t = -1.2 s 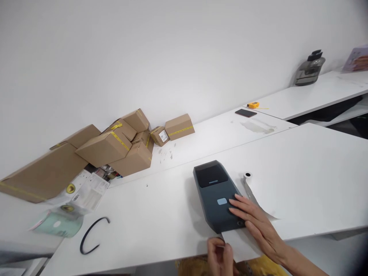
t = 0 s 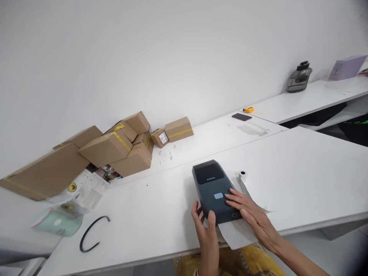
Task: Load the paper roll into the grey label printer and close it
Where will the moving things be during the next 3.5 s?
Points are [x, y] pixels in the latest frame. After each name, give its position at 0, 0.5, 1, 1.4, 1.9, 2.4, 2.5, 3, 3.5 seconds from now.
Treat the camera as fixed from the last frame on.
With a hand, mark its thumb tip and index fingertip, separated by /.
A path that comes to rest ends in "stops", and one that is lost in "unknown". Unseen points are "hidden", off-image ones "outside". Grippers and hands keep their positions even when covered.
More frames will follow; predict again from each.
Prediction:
grey label printer: [216, 192] [215, 193] [214, 191] [215, 192] [216, 188] [208, 178] stops
wide white label paper roll: [236, 234] [236, 235] [227, 228] [227, 228] [227, 228] [227, 228] [227, 228] [227, 228] hidden
left hand: [208, 212]/[198, 204] [235, 237]/[241, 240] [206, 230]/[207, 230] [202, 212]/[198, 200] [191, 202]/[188, 189] [193, 176]/[192, 173] [196, 177]/[194, 174] [197, 177]/[193, 174] [196, 177]/[190, 171]
right hand: [239, 212]/[226, 202] [240, 210]/[226, 200] [224, 205]/[215, 197] [240, 200]/[233, 183] [237, 188]/[228, 172] [201, 132]/[203, 123] [200, 129]/[201, 123] [207, 172]/[203, 170] unknown

